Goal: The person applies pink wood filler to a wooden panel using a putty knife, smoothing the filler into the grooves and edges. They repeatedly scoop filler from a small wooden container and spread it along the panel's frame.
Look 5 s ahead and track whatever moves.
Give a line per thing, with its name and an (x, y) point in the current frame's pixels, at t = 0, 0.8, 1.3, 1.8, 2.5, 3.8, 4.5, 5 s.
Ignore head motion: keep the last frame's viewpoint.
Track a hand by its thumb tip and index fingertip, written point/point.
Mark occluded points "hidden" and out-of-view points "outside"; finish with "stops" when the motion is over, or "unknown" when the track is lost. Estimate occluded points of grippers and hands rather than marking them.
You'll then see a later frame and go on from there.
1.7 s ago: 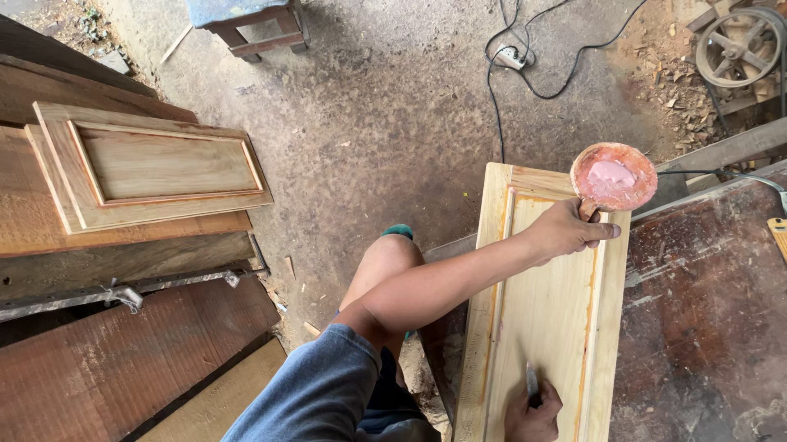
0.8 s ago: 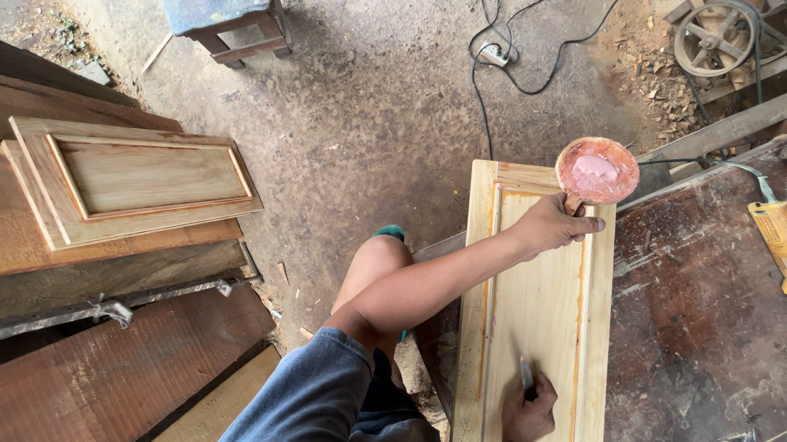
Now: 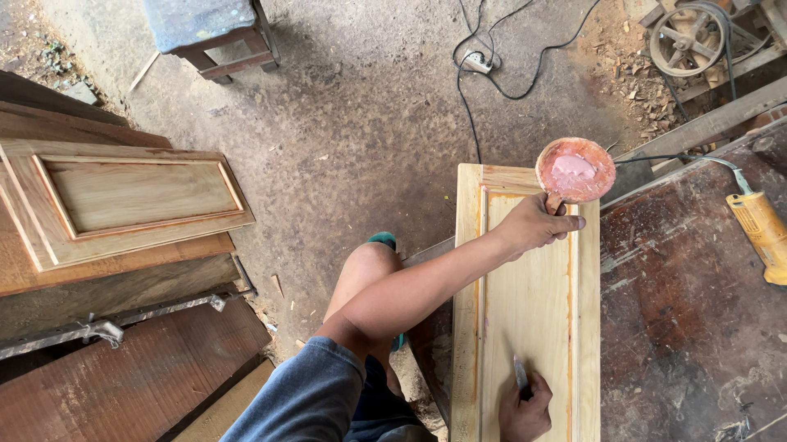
round wooden filler paddle with pink putty: (574, 173) (575, 169) (578, 171) (559, 146) (440, 196) (540, 175) (567, 188) (539, 209)
small putty knife: (521, 376) (522, 377) (517, 377) (516, 375) outside outside (548, 314) (537, 292)
pale wooden framed door panel: (526, 309) (526, 309) (526, 309) (526, 309) (522, 325) (552, 300) (580, 310) (580, 310)
left hand: (584, 222)/(562, 221) (581, 223)/(558, 214) (568, 223)/(558, 214) (551, 192)/(536, 190) (448, 231)/(439, 227) (531, 208)/(529, 203) (560, 225)/(549, 226) (560, 221)/(550, 224)
right hand: (520, 379)/(538, 376) (520, 379)/(537, 375) (517, 378)/(537, 373) (518, 380)/(538, 371) outside outside (546, 327)/(550, 315) (542, 312)/(543, 301)

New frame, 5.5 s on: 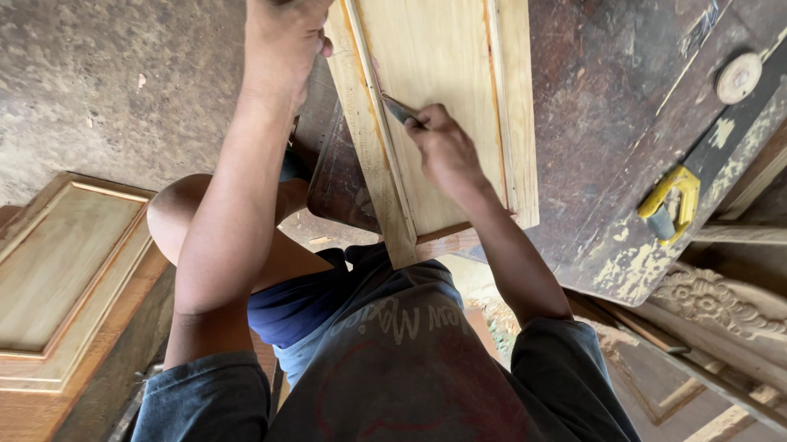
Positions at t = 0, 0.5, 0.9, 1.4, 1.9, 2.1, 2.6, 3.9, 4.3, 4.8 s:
small putty knife: (402, 112) (411, 137) (423, 100) (392, 82) (396, 93) (395, 124) (395, 83) hidden (418, 62) (428, 149)
left hand: outside outside outside outside outside/(328, 1) outside outside outside/(318, 22) outside/(323, 19) outside/(351, 16)
right hand: (426, 141)/(416, 137) (424, 169)/(414, 148) (428, 119)/(427, 93) (416, 105)/(403, 93) (409, 125)/(400, 114) (404, 147)/(397, 136) (414, 119)/(407, 110) (421, 22)/(410, 16) (447, 75)/(428, 62) (461, 157)/(436, 142)

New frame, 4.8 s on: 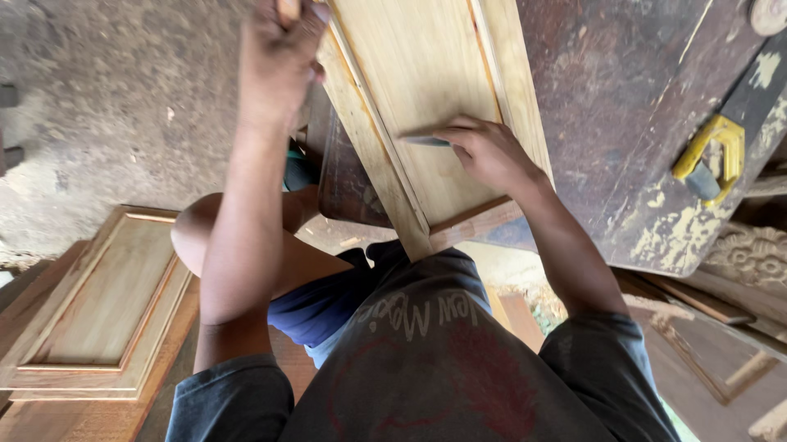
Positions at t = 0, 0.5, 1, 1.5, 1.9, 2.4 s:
round wooden filler paddle with pink putty: (289, 9) outside outside (301, 15) (302, 17) hidden
small putty knife: (425, 139) (434, 17) (425, 79) (396, 111) (395, 119) (397, 123)
left hand: (322, 4)/(320, 22) (391, 52)/(380, 51) (350, 35)/(340, 23) (334, 18)/(326, 26) (335, 14)/(327, 32) (328, 14)/(323, 52)
right hand: (460, 143)/(432, 131) (467, 76)/(457, 36) (457, 107)/(444, 86) (426, 137)/(411, 123) (436, 136)/(414, 133) (427, 137)/(414, 136)

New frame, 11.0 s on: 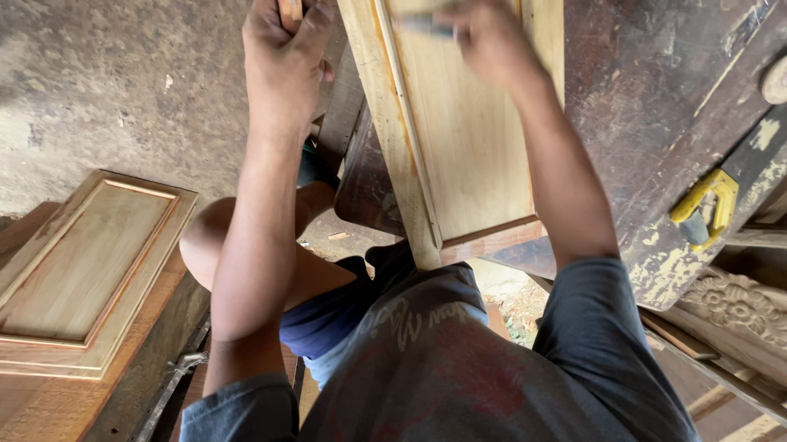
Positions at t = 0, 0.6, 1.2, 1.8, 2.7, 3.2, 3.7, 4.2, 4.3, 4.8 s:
round wooden filler paddle with pink putty: (290, 11) (438, 113) (437, 135) (437, 135) (437, 135) (437, 135) (413, 134) (322, 140) (331, 150) (355, 153)
small putty knife: (425, 27) (515, 212) (555, 206) (539, 264) (507, 292) (516, 247) (506, 209) (450, 177) (447, 176) (443, 176)
left hand: (320, 4)/(317, 24) (421, 154)/(410, 142) (329, 184)/(324, 177) (359, 240)/(360, 239) (355, 240)/(360, 247) (392, 184)/(377, 165) (394, 176)/(381, 176) (344, 180)/(343, 183) (353, 186)/(349, 193) (370, 191)/(367, 200)
right hand: (455, 27)/(430, 7) (529, 227)/(528, 215) (544, 219)/(567, 206) (525, 279)/(532, 266) (496, 306)/(504, 291) (514, 269)/(522, 251) (514, 220)/(514, 210) (467, 197)/(461, 184) (466, 195)/(460, 182) (461, 197)/(458, 176)

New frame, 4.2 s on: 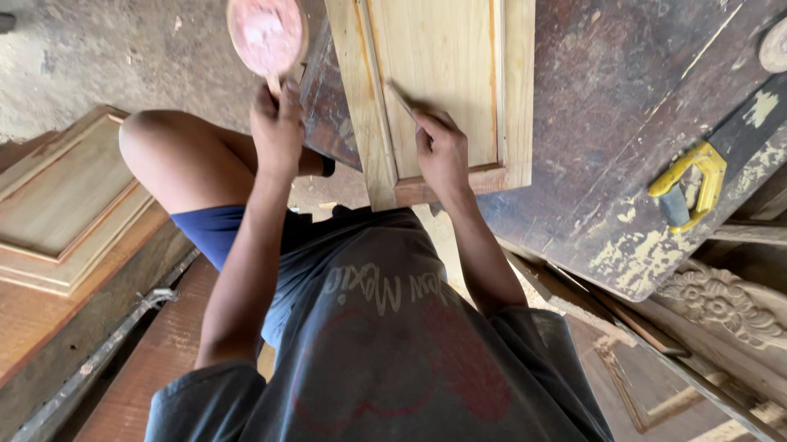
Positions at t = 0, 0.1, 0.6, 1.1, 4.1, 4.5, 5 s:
round wooden filler paddle with pink putty: (267, 32) (278, 46) (302, 53) (302, 61) hidden (296, 112) (284, 104)
small putty knife: (405, 101) (401, 100) (402, 105) (407, 95) hidden (442, 94) hidden
left hand: (292, 85)/(293, 92) (302, 94)/(300, 105) (318, 101)/(316, 114) (318, 98)/(319, 103) (304, 120)/(303, 137) (308, 121)/(304, 135) (303, 134)/(301, 141)
right hand: (421, 126)/(415, 110) (420, 125)/(414, 107) (420, 132)/(416, 107) (422, 114)/(415, 93) (422, 121)/(418, 125) (446, 107)/(447, 104) unknown

